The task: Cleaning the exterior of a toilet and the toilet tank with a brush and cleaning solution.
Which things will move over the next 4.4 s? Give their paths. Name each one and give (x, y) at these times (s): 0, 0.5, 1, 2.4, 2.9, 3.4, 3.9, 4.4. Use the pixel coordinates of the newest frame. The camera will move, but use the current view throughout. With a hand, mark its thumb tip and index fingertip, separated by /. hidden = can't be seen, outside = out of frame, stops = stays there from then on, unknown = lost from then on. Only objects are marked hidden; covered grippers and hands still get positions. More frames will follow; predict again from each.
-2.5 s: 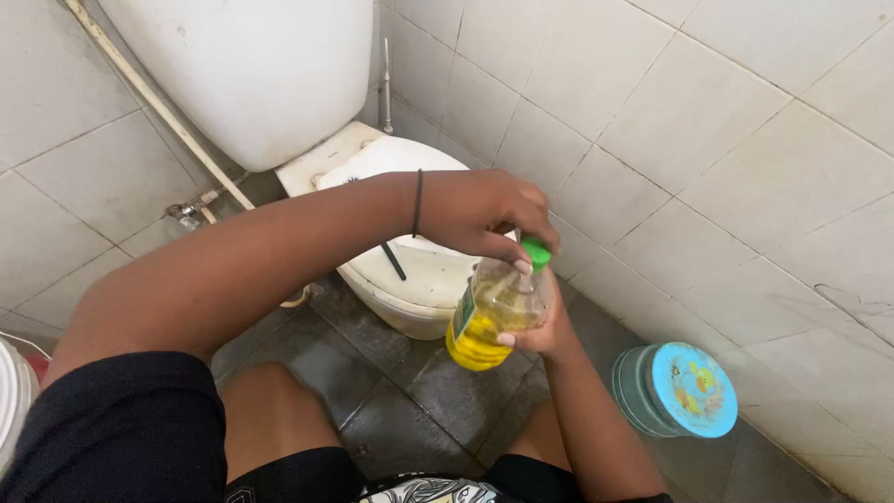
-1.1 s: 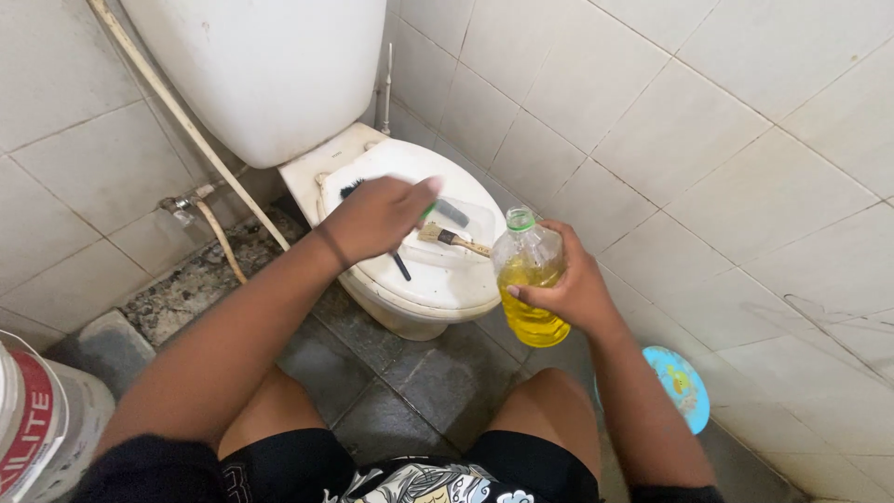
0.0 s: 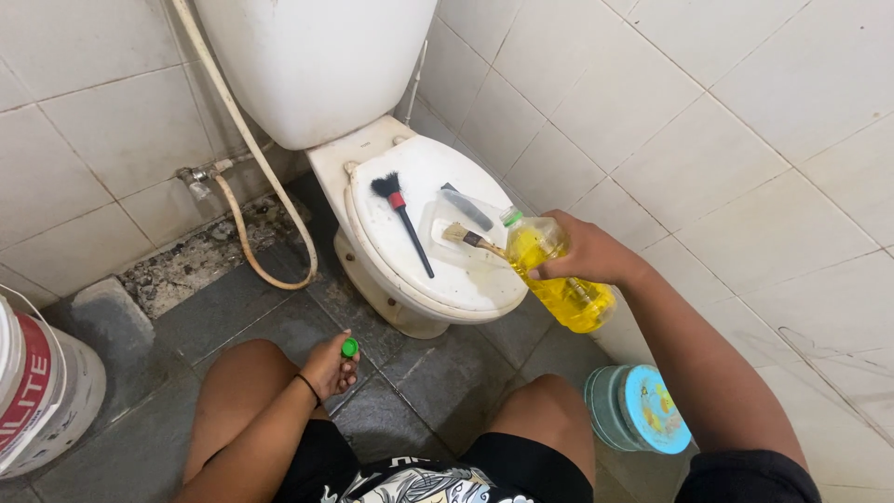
clear bottle of yellow cleaner: (557, 274) (552, 271) (554, 270) (557, 271) (557, 272) (552, 270) (544, 261) (509, 261)
green bottle cap: (349, 348) (372, 246) hidden hidden (432, 193) (438, 197) (450, 190) (483, 185)
clear plastic tub: (465, 233) (465, 233) (471, 233) (481, 237) (490, 241) stops
left hand: (348, 331)/(355, 358) (365, 226)/(382, 255) (452, 191)/(438, 211) (446, 195)/(431, 212) (438, 200)/(435, 186) (438, 205)/(443, 192) (451, 199)/(458, 184) (498, 177)/(474, 188)
right hand: (535, 276)/(542, 221) (530, 276)/(532, 225) (535, 276)/(533, 229) (538, 279)/(534, 233) (537, 280)/(535, 234) (532, 278)/(530, 231) (522, 263)/(528, 215) (493, 267)/(509, 202)

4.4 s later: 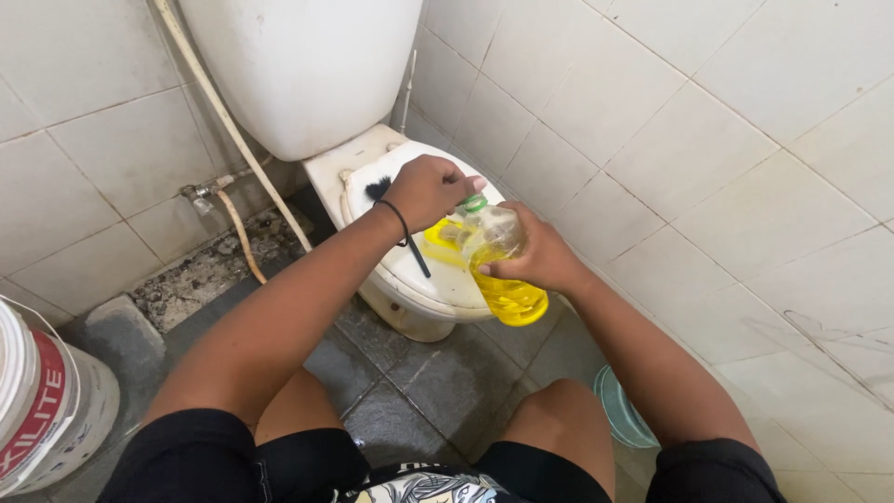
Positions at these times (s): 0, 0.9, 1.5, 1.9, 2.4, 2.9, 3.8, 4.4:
clear bottle of yellow cleaner: (500, 265) (512, 267) (540, 291) (522, 343) (496, 312) (457, 270) (331, 275) (209, 256)
green bottle cap: (471, 193) (494, 204) (556, 205) (545, 270) (512, 214) (477, 176) (310, 218) (199, 223)
black brush with red band: (412, 246) (412, 246) (412, 246) (412, 246) (412, 246) (412, 246) (412, 246) (421, 230)
left hand: (483, 184)/(463, 197) (499, 190)/(457, 198) (539, 217)/(567, 218) (501, 280)/(535, 295) (510, 242)/(538, 199) (466, 188)/(467, 173) (331, 248)/(301, 213) (215, 235)/(191, 225)
right hand: (484, 271)/(498, 209) (479, 284)/(503, 210) (560, 273)/(473, 219) (549, 291)/(450, 272) (532, 306)/(448, 246) (461, 277)/(448, 201) (320, 308)/(322, 224) (409, 214)/(418, 209)

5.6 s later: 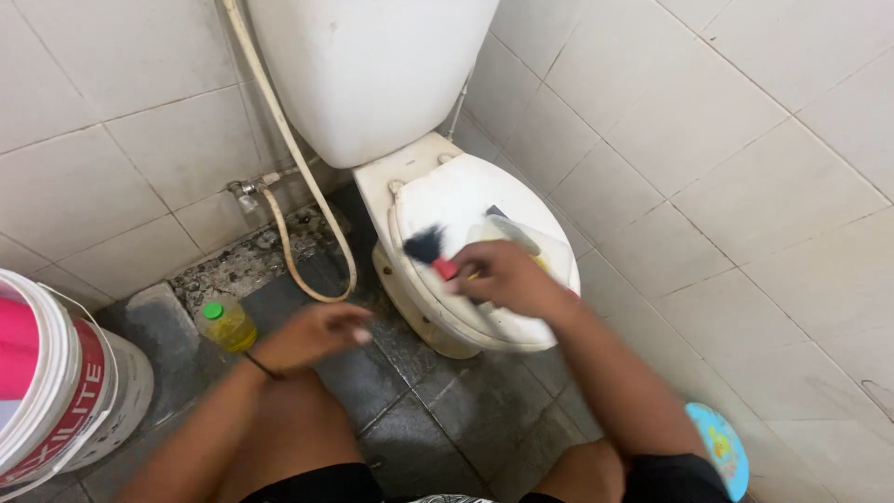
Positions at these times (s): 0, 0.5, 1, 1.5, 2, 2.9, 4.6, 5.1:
black brush with red band: (450, 271) (201, 294) (148, 313) (142, 325) (156, 301) (150, 317) stops
gray scrub brush: (513, 231) (513, 231) (513, 231) (513, 231) (513, 231) (260, 278) hidden (237, 319)
left hand: (367, 338)/(371, 316) (214, 321)/(210, 316) (178, 292)/(173, 289) (193, 327)/(190, 325) (211, 310)/(195, 299) (287, 292)/(293, 281) outside outside
right hand: (451, 290)/(452, 277) (367, 372)/(366, 336) (445, 452)/(441, 443) (592, 243)/(587, 254) (518, 220)/(519, 216) (266, 282)/(281, 274) (458, 343)/(445, 334) (667, 219)/(625, 193)

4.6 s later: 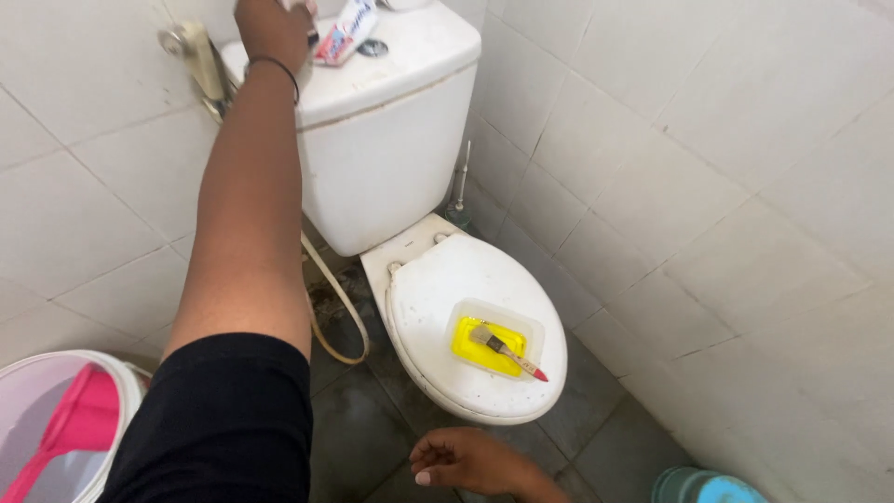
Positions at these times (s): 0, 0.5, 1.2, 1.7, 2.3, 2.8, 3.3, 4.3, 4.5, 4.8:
black pump bottle with white label: (309, 31) (406, 214) (516, 239) (529, 209) (553, 210) (599, 240) (651, 271) outside outside outside
toothpaste tube: (345, 31) (345, 31) (345, 31) (287, 34) (527, 93) (600, 113) (680, 140) hidden hidden outside
white rounded air freshener box: hidden (348, 4) (348, 4) (348, 4) (348, 4) (367, 5) (366, 19) outside outside outside
left hand: (312, 8)/(281, 4) (422, 257)/(395, 206) (288, 123)/(281, 124) (303, 97)/(286, 93) (495, 193)/(493, 186) (368, 47)/outside (352, 46)/(350, 19) outside outside outside
right hand: (423, 479)/(417, 465) (517, 443)/(509, 394) (459, 259)/(467, 220) (472, 221)/(491, 182) (508, 210)/(509, 190) (561, 245)/(562, 216) (613, 272)/(612, 242) outside outside outside

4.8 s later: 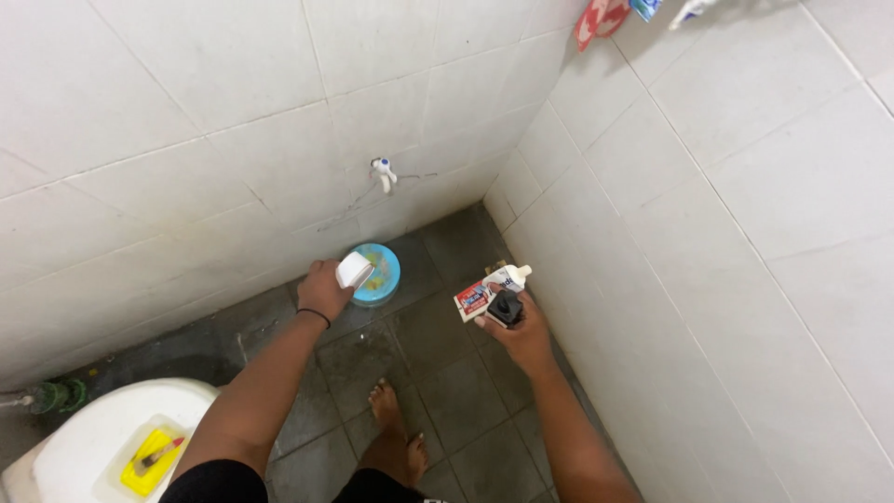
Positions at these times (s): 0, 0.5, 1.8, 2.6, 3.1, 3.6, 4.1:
black pump bottle with white label: (503, 310) (473, 256) (471, 261) (602, 204) outside outside outside
toothpaste tube: (489, 292) (462, 239) (459, 249) (471, 259) (474, 306) (488, 306) (575, 229)
white rounded air freshener box: (355, 270) (368, 256) (371, 258) (377, 290) stops
left hand: (351, 289)/(339, 266) (367, 276)/(348, 254) (380, 274)/(355, 253) (466, 267)/(461, 266) (466, 319)/(467, 311) (482, 320)/(480, 313) (565, 240)/(559, 234)
right hand: (479, 321)/(490, 288) (455, 267)/(463, 243) (459, 274)/(462, 256) (587, 217)/(596, 184) outside outside outside

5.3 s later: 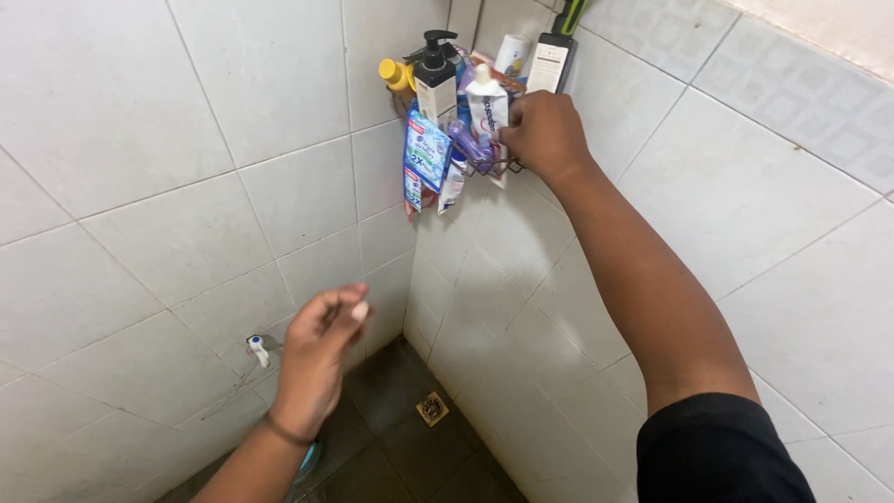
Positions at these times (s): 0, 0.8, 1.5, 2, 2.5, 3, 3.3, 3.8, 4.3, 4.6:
left hand: (353, 307)/(357, 300) outside outside outside outside outside outside outside outside unknown
right hand: (499, 129)/(510, 125) (250, 363)/(262, 349) outside outside outside outside outside outside unknown

